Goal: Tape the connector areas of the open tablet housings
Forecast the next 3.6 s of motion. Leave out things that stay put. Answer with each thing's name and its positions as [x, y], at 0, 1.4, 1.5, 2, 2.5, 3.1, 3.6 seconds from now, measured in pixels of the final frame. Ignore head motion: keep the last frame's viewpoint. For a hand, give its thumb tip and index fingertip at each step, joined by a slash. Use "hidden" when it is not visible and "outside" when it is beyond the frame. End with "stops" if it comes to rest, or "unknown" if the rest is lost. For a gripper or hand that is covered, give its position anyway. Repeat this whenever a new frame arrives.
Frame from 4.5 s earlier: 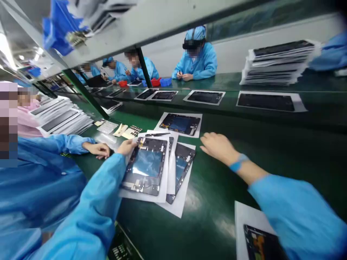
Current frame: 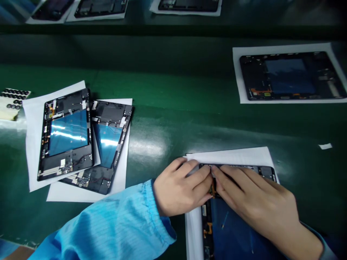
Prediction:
white tape strip: hidden [251, 249] [231, 232] [220, 216] [219, 226] [219, 197] [215, 193]
left hand: [214, 195]/[212, 177] [210, 192]/[213, 189] [209, 196]/[211, 191] [216, 216]/[215, 194] [209, 207]/[213, 192] [209, 202]/[215, 191] [213, 205]/[218, 193]
right hand: [221, 180]/[215, 170] [256, 251]/[246, 227] [239, 236]/[231, 209] [226, 212]/[218, 181] [223, 220]/[215, 189] [244, 217]/[225, 204] [244, 201]/[220, 197]

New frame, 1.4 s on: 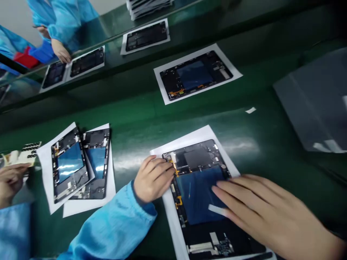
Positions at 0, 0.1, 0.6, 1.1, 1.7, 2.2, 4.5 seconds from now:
white tape strip: [217, 210] [198, 201] [184, 190] [189, 199] [181, 176] [184, 175] hidden
left hand: [171, 173]/[175, 171] [173, 178]/[176, 173] [182, 191]/[182, 175] [178, 186]/[181, 175] [182, 184]/[184, 174] [184, 185]/[186, 174] [195, 173]/[193, 169]
right hand: [224, 212]/[210, 194] [207, 203]/[196, 183] [188, 185]/[182, 165] [193, 194]/[183, 172] [198, 185]/[183, 179] [202, 174]/[186, 177] [244, 185]/[237, 173]

